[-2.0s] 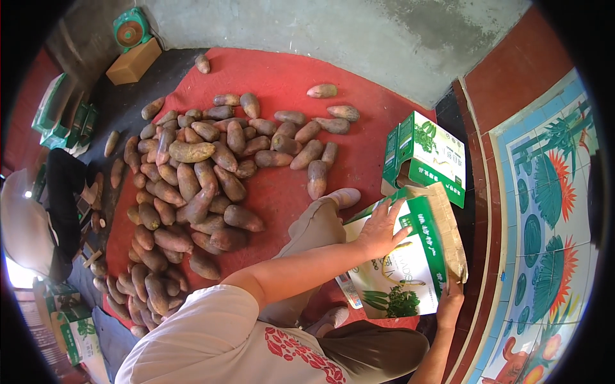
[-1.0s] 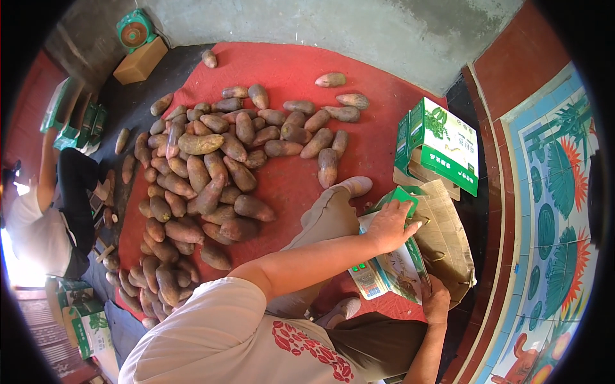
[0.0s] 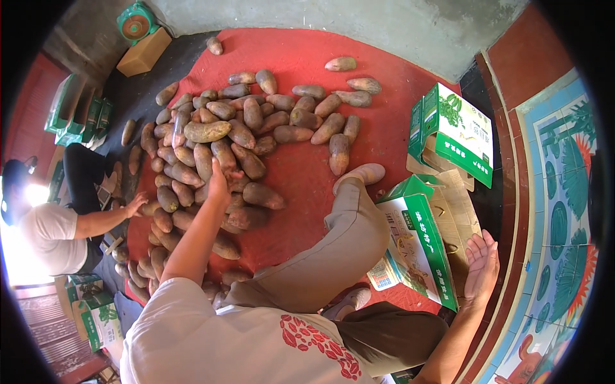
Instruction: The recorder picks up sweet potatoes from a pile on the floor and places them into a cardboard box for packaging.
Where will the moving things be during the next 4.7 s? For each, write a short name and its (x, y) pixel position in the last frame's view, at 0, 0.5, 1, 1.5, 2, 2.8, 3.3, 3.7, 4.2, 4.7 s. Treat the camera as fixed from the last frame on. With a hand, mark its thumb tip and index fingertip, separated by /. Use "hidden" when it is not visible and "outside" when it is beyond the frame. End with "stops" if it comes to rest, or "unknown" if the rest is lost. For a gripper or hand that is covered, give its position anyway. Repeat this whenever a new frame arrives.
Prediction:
plump reddish-brown sweet potato: (248, 218) (248, 218) (248, 218) (248, 218) (248, 218) (249, 214) (251, 214) (254, 222) (257, 224) (288, 195)
left hand: (216, 159)/(235, 163) (275, 63)/(340, 64) (284, 213)/(282, 196) (247, 211)/(235, 191) (250, 183)/(245, 159) (251, 230)/(245, 211) (255, 233)/(248, 212) (265, 237)/(247, 223) (265, 235)/(252, 228) (281, 193)/(279, 191)
right hand: (499, 244)/(486, 233) (557, 161)/(542, 138) (441, 244)/(444, 235) (438, 252)/(443, 244) (441, 256)/(443, 252) (444, 253)/(446, 248) (444, 253)/(445, 249) (441, 251)/(444, 247) (441, 266)/(446, 255) (442, 275)/(445, 269)

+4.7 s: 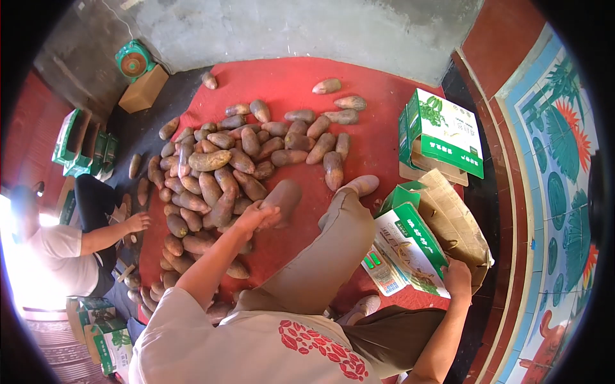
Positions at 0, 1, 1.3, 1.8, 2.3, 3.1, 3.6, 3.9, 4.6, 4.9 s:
plump reddish-brown sweet potato: (282, 203) (446, 230) (437, 243) hidden hidden hidden hidden hidden hidden hidden
tapered reddish-brown sweet potato: (265, 216) (265, 216) (265, 216) (265, 216) (265, 216) (264, 221) (270, 223) (270, 238) (272, 249) (277, 224)
left hand: (280, 209)/(279, 208) (435, 243)/(437, 219) (431, 248)/(431, 230) (445, 239)/(450, 228) (296, 215)/(293, 204) (276, 238)/(282, 217) (269, 233)/(272, 216) (275, 248)/(263, 229) (277, 249)/(268, 244) (278, 225)/(274, 221)
right hand: (445, 268)/(447, 262) (442, 264)/(439, 263) (438, 266)/(439, 263) (447, 264)/(444, 261) (441, 264)/(446, 259) (436, 255)/(439, 251) (439, 256)/(441, 253) (437, 256)/(439, 252) (437, 261)/(441, 255) (438, 263)/(442, 257)

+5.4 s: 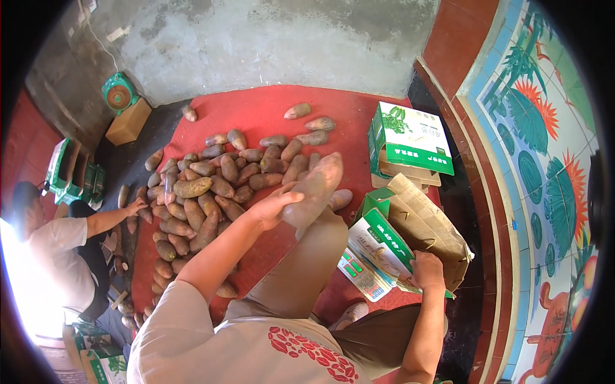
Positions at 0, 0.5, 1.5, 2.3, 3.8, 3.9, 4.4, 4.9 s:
tapered reddish-brown sweet potato: (313, 190) (406, 213) (418, 220) hidden hidden hidden hidden hidden
left hand: (304, 195)/(310, 185) (407, 215)/(402, 201) (427, 226)/(419, 207) (412, 234)/(418, 209) (225, 329)/(226, 320) (229, 324)/(229, 315) unknown
right hand: (412, 262)/(416, 257) (408, 263)/(412, 260) (407, 260)/(411, 259) (408, 261)/(412, 260) (426, 281)/(431, 277) (428, 283)/(433, 278) (433, 291)/(439, 277) (429, 283)/(438, 267)

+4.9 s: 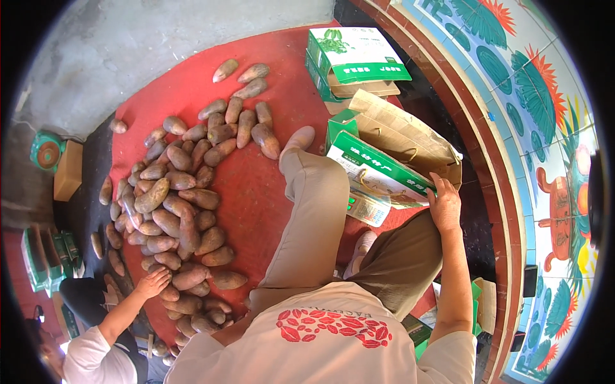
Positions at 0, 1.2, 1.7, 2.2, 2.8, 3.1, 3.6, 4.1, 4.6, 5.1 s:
long pink-tipped sweet potato: hidden hidden hidden hidden (247, 246) (254, 242) (247, 243) (260, 135) (395, 140) hidden
right hand: (432, 192)/(435, 173) (431, 189)/(435, 175) (431, 188)/(435, 174) (432, 189)/(435, 175) (433, 188)/(435, 174) (432, 189)/(434, 181) (409, 182)/(413, 177) (399, 181)/(400, 176) (399, 183)/(401, 181) (405, 181)/(403, 181)

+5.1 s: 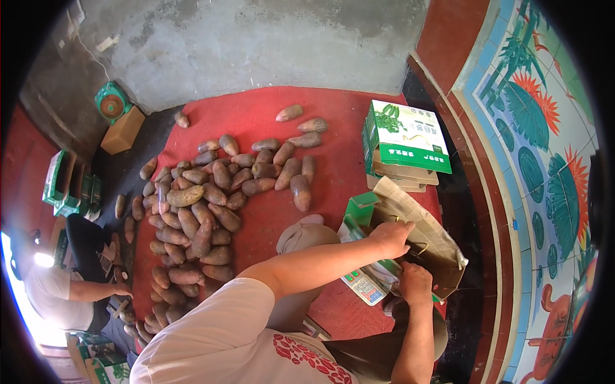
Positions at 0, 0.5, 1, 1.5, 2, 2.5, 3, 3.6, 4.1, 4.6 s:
left hand: (405, 251)/(409, 226) (342, 142)/(373, 155) (237, 138)/(267, 141) (180, 16)/(228, 9) (259, 202)/(258, 198) (243, 289)/(241, 279) (163, 149)/(199, 140) (237, 308)/(234, 302) (233, 308)/(236, 301) (230, 312)/(234, 301)
right hand: (406, 271)/(404, 270) (404, 269)/(408, 265) (404, 274)/(406, 270) (407, 269)/(410, 266) (407, 270)/(410, 265) (413, 272)/(415, 269) (416, 271)/(417, 268) (418, 271)/(418, 267) (419, 273)/(420, 270) (421, 269)/(423, 268)

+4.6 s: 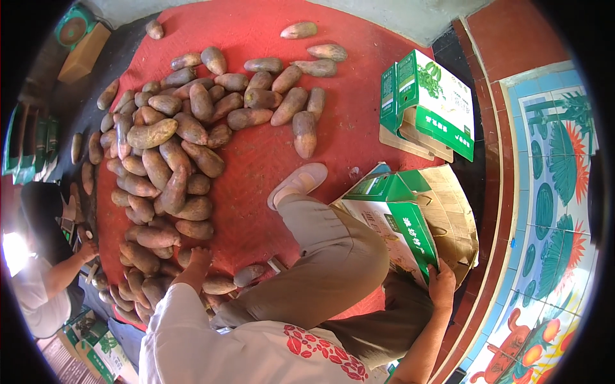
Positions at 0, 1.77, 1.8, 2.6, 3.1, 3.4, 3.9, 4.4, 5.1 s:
green and white cardboard box: (411, 225) (426, 230) (426, 231) (424, 227) (417, 222) (416, 225) (413, 224) (413, 223) (419, 223)
oval brown sweet potato: (193, 258) (455, 235) (461, 242) hidden hidden hidden hidden hidden hidden
left hand: (207, 268)/(210, 253) (402, 224)/(414, 167) (413, 230)/(429, 177) (303, 193)/(307, 182) (196, 304)/(201, 293) (201, 312)/(208, 302) (204, 313)/(214, 297) (205, 308)/(205, 295) (215, 257)/(213, 230)
right hand: (433, 265)/(434, 264) (412, 261)/(409, 257) (411, 261)/(408, 257) (414, 260)/(417, 255) (423, 265)/(423, 259) stops

